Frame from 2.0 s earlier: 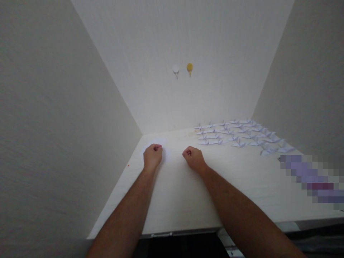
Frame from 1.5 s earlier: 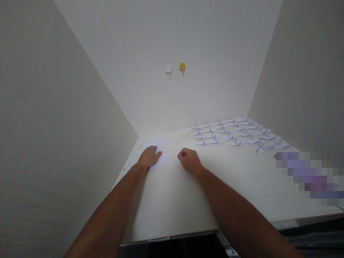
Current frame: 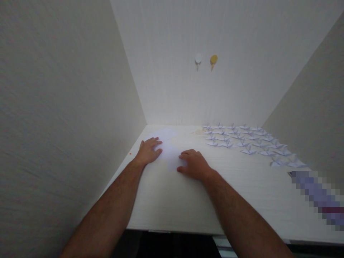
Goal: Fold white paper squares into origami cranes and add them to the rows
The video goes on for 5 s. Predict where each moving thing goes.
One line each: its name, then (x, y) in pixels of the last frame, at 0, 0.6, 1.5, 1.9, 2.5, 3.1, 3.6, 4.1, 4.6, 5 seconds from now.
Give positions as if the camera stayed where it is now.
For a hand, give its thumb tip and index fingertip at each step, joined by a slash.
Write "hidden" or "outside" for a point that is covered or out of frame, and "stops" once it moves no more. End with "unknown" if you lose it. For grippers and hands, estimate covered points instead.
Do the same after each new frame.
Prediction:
white paper square: (174, 159) (183, 160) (198, 162) (196, 165) (190, 157) (190, 159) (195, 166) (194, 161) stops
left hand: (161, 149)/(162, 143) (161, 145)/(163, 142) (188, 154)/(188, 155) (191, 155)/(191, 154) (185, 151)/(183, 149) (189, 153)/(189, 152) (193, 156)/(192, 156) (192, 154)/(189, 154) stops
right hand: (178, 170)/(178, 158) (188, 169)/(187, 154) (200, 154)/(207, 154) (197, 156)/(203, 156) (201, 159)/(197, 150) (200, 154)/(201, 154) (196, 155)/(198, 155) (195, 151)/(196, 149) (194, 151)/(198, 153) (194, 151)/(199, 153)

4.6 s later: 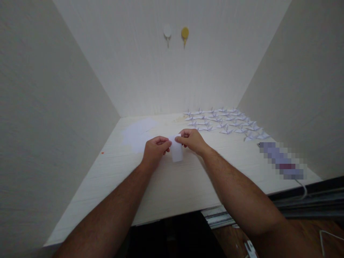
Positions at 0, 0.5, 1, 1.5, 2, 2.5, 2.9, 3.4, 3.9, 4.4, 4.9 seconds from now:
white paper square: (176, 148) (177, 148) (177, 150) (176, 151) (176, 150) (173, 147) (169, 144) (165, 144) (167, 143) (167, 149) (165, 152)
right hand: (175, 139)/(179, 140) (175, 139)/(180, 140) (175, 139)/(180, 140) (173, 142)/(178, 142) (175, 135)/(178, 141) (172, 139)/(178, 146) (170, 143)/(177, 149) (171, 144)/(177, 152) (173, 144)/(178, 151) (174, 146)/(169, 143) (173, 156)/(171, 154)

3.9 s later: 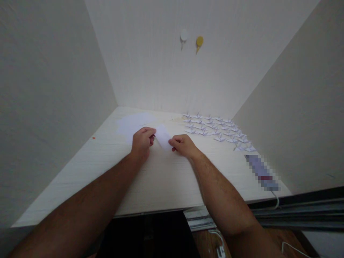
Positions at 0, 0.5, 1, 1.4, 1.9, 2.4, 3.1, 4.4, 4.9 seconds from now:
white paper square: (163, 139) (163, 145) (160, 147) (164, 146) (167, 144) (162, 150) (167, 145) (168, 145) (169, 144)
left hand: (156, 130)/(155, 132) (163, 135)/(160, 136) (166, 139)/(163, 140) (166, 138)/(164, 139) (166, 139)/(165, 140) (166, 141)/(163, 142) (166, 138)/(164, 139) (167, 140)/(167, 141) (167, 140)/(167, 142)
right hand: (169, 142)/(172, 149) (171, 143)/(166, 139) (168, 153)/(166, 150) (169, 148)/(171, 149) (169, 143)/(172, 143) (169, 156)/(163, 148) (169, 143)/(171, 143) (171, 141)/(174, 141) (172, 141)/(174, 141)

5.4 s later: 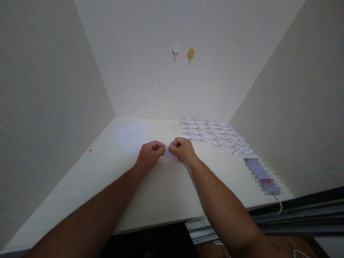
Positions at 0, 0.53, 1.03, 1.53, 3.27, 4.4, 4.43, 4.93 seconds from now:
white paper square: (167, 152) (167, 152) (167, 150) (165, 149) (161, 148) (162, 151) stops
left hand: (166, 148)/(165, 150) (165, 146)/(164, 150) (163, 144)/(162, 148) (162, 143)/(161, 146) (158, 140)/(159, 139) (161, 145)/(162, 147) (161, 145)/(163, 147) (163, 147)/(165, 145)
right hand: (170, 148)/(171, 149) (169, 148)/(171, 149) (165, 146)/(168, 142) (167, 143)/(170, 147) (165, 148)/(167, 155) (166, 150)/(170, 158) (166, 150)/(171, 158) (166, 147)/(172, 156)

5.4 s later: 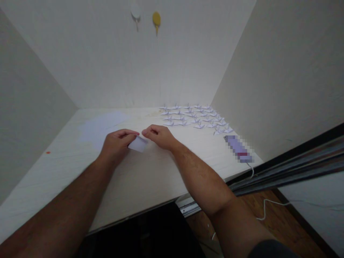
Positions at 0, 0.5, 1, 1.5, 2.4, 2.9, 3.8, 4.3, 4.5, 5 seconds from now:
white paper square: (138, 144) (143, 144) (143, 145) (137, 147) (137, 149) (138, 149) (140, 150) (138, 149) (140, 150) (141, 151)
left hand: (139, 136)/(139, 135) (141, 140)/(142, 139) (141, 141)/(140, 143) (137, 140)/(136, 141) (140, 140)/(139, 142) (141, 140)/(139, 142) (142, 141)/(140, 143) (141, 142)/(139, 143) (142, 143)/(140, 144) (142, 143)/(142, 145)
right hand: (141, 135)/(146, 137) (148, 134)/(150, 139) (147, 136)/(147, 139) (144, 139)/(141, 140) (150, 141)/(143, 142) (150, 142)/(144, 143) (145, 142)/(151, 143) (146, 141)/(151, 145) (146, 142)/(150, 149) (147, 144)/(151, 149)

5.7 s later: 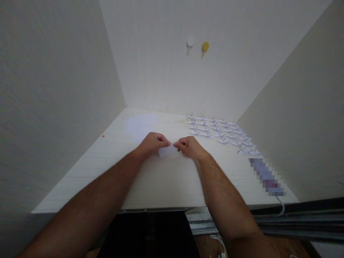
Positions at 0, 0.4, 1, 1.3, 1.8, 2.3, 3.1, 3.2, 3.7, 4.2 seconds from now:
white paper square: (168, 150) (167, 147) (175, 139) (176, 142) (173, 145) (171, 145) (172, 146) (172, 146) (171, 147) (169, 149)
right hand: (174, 144)/(179, 152) (176, 142)/(183, 151) (184, 130)/(177, 142) (176, 141)/(176, 144) (174, 142)/(171, 140) (175, 144)/(172, 142) (174, 143)/(176, 145) (174, 143)/(176, 145) (174, 144)/(176, 146) (173, 146)/(175, 151)

